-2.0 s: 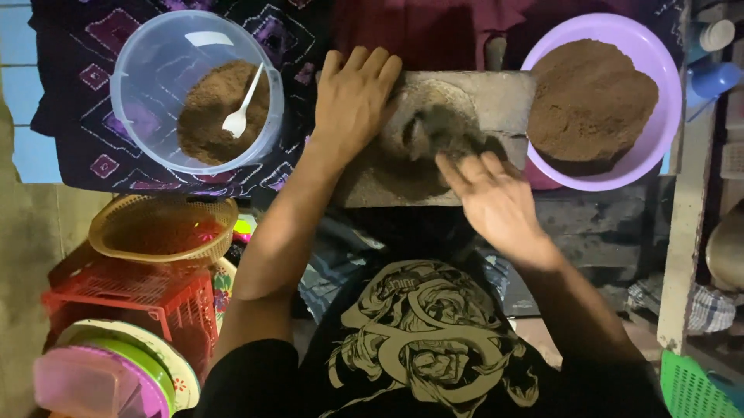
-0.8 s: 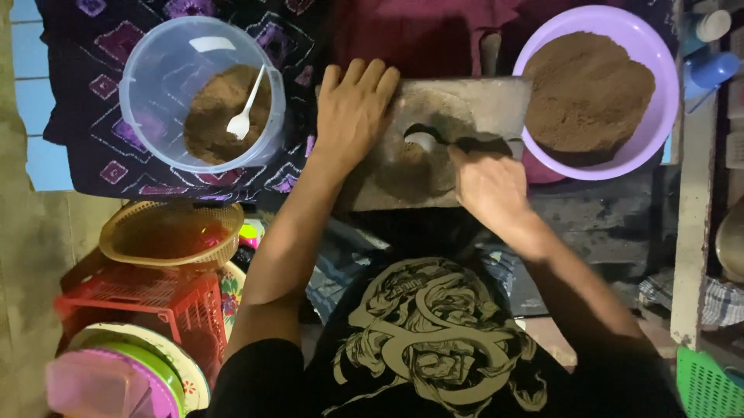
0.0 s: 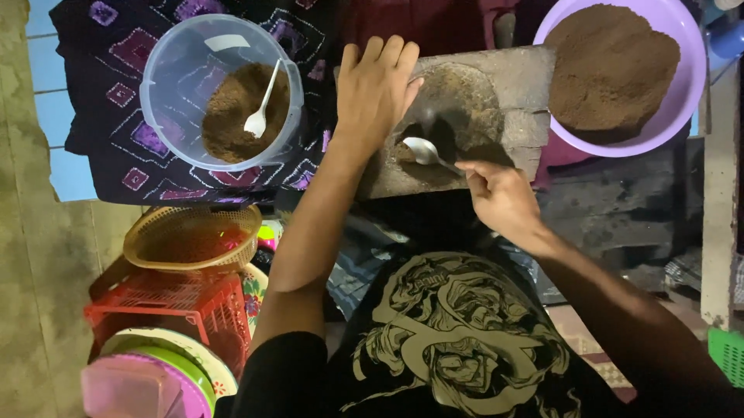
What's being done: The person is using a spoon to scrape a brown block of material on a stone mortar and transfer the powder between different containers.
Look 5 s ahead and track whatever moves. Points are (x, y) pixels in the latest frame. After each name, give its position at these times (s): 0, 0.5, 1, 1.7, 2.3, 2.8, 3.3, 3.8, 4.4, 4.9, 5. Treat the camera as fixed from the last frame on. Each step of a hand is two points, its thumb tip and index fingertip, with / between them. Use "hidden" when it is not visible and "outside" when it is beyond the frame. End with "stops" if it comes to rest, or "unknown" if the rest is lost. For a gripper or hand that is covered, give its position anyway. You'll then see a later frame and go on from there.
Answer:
rectangular stone mortar: (451, 122) (450, 114) (448, 85) (442, 71) stops
metal spoon: (444, 163) (436, 162) (445, 123) (539, 58) (689, 66) (643, 120) (712, 77) (697, 82) (653, 101) (685, 75) (689, 77)
left hand: (416, 78)/(403, 64) (414, 70)/(400, 57) (415, 46)/(398, 28) (420, 27)/(449, 4) (604, 46)/(603, 13) (575, 122)/(606, 92) (568, 121)/(598, 96) stops
right hand: (473, 177)/(455, 169) (469, 170)/(448, 163) (483, 129)/(468, 127) (598, 68)/(574, 62) (713, 102)/(700, 88) (667, 139)/(666, 134) (724, 94)/(715, 87) (696, 112)/(685, 101) (683, 117)/(675, 111) (687, 107)/(683, 96) (690, 114)/(688, 99)

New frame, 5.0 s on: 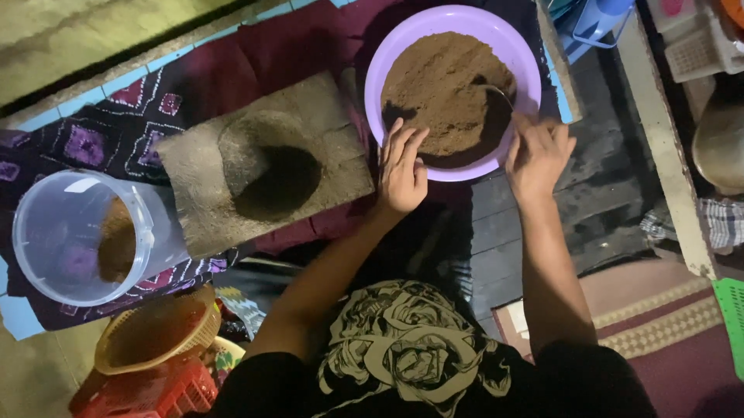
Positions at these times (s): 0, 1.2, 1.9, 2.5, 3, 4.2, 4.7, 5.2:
metal spoon: (503, 96) (495, 110) (504, 111) (524, 85) (464, 127) hidden (486, 105) (478, 108)
left hand: (417, 160)/(428, 131) (376, 100)/(366, 110) (365, 72)/(370, 77) (365, 71)/(373, 69) (369, 74)/(376, 69) (375, 70)/(374, 62) (375, 68)/(376, 68) (376, 67)/(374, 60)
right hand: (516, 129)/(511, 116) (501, 138)/(497, 128) (509, 133)/(505, 122) (531, 114)/(529, 102) (483, 147)/(475, 146) (494, 143)/(499, 147) (508, 101)/(496, 101) (485, 138)/(484, 141)

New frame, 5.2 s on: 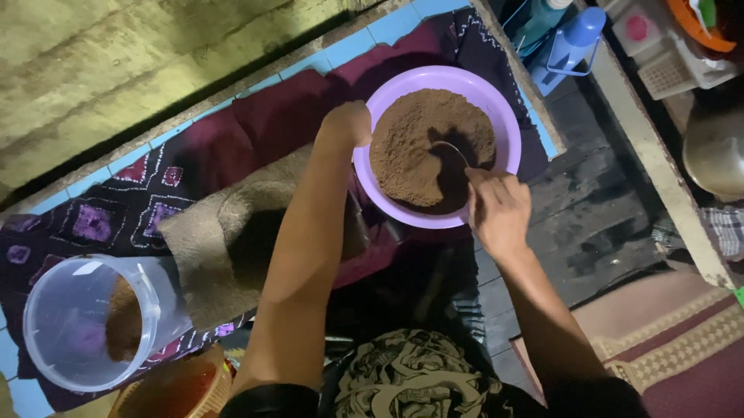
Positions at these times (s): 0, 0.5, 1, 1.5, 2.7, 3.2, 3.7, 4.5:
metal spoon: (460, 157) (454, 111) (453, 181) (451, 116) (436, 189) (482, 119) (448, 184) (491, 154)
right hand: (471, 184)/(471, 187) (464, 112)/(455, 113) (472, 188)/(466, 189) (470, 135)/(469, 144) (436, 191)/(443, 195) (483, 139)/(482, 139) (463, 204)/(459, 201) (517, 165)/(506, 162)

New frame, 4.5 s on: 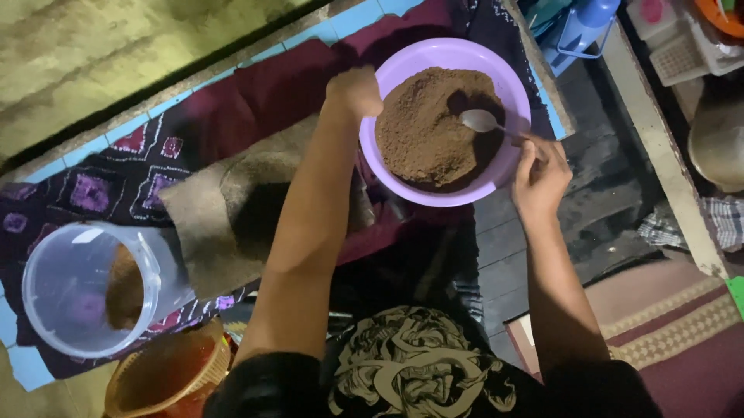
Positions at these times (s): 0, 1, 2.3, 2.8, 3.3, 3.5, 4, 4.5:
rectangular stone mortar: (258, 207) (258, 207) (272, 199) (265, 189) stops
metal spoon: (502, 130) (314, 195) (253, 185) (238, 197) stops
white plastic spoon: hidden (140, 274) (140, 274) (140, 274) (140, 274) (140, 274) (140, 274) (154, 264)
clear plastic tub of brown powder: (101, 288) (101, 288) (101, 288) (101, 288) (101, 288) (98, 286) (118, 268) (120, 267)
left hand: (369, 101)/(371, 83) (217, 196)/(175, 162) (199, 201)/(163, 178) (168, 268)/(176, 270) (29, 331)/outside (39, 321)/(26, 316) (102, 316)/(39, 305) (102, 310)/(46, 302)
right hand: (530, 141)/(517, 138) (366, 167)/(354, 172) (268, 149)/(272, 134) (337, 172)/(323, 159) (345, 167)/(325, 156) (343, 168)/(322, 155) (232, 206)/(230, 195) (148, 242)/(151, 242)

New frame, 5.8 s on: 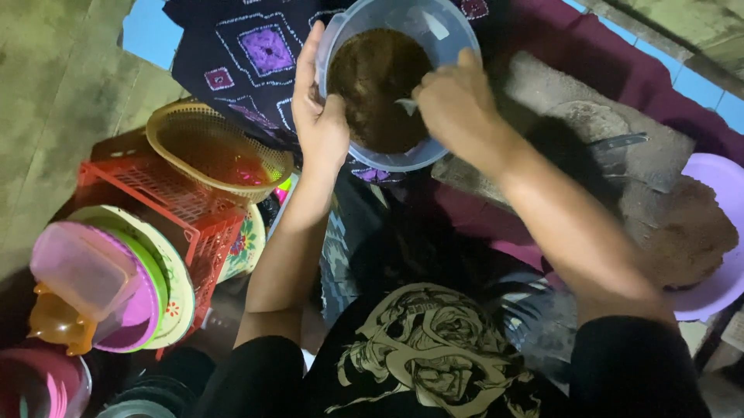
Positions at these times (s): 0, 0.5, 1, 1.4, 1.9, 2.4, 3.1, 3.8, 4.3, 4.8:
white plastic spoon: (412, 104) (409, 118) (403, 114) (391, 82) (389, 94) (410, 86) (428, 81) (439, 70) (522, 93) (665, 157)
left hand: (339, 101)/(318, 28) (338, 97)/(323, 19) (339, 95)/(324, 18) (341, 93)/(324, 16) (340, 88)/(324, 15) (336, 93)/(322, 23) (336, 76)/(323, 18) (321, 55)/(341, 17) (427, 56)/(489, 33) (565, 88)/(608, 80)
right hand: (437, 104)/(435, 119) (450, 109)/(437, 130) (430, 104)/(428, 122) (416, 82)/(414, 82) (416, 86)/(404, 96) (433, 77)/(415, 80) (452, 73)/(432, 77) (463, 64)/(443, 65) (542, 87)/(518, 89) (685, 167)/(657, 149)

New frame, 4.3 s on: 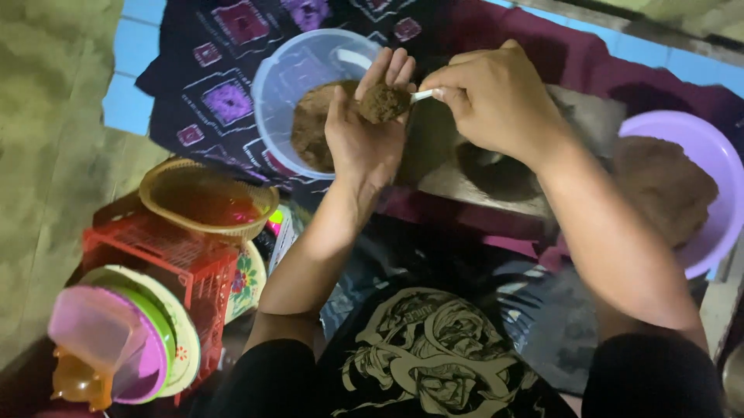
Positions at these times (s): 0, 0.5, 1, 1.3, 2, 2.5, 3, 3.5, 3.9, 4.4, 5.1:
white plastic spoon: (416, 96) (560, 127) (538, 142) (538, 141) (540, 140) (462, 109) (339, 96) (335, 115) (338, 114) (333, 82) (369, 71)
left hand: (339, 81)/(389, 51) (463, 84)/(506, 68) (488, 107)/(496, 83) (490, 107)/(498, 84) (476, 98)/(490, 78) (368, 74)/(385, 36) (259, 89)/(262, 45) (258, 99)/(258, 52) (262, 93)/(259, 55) (204, 82)/(215, 43) (294, 78)/(338, 45)
right hand: (441, 87)/(421, 93) (597, 132)/(567, 120) (575, 170)/(555, 143) (580, 175)/(559, 145) (578, 166)/(560, 141) (509, 118)/(479, 109) (359, 83)/(358, 89) (360, 102)/(363, 105) (359, 99)/(359, 106) (345, 59)/(338, 67) (388, 50)/(379, 50)

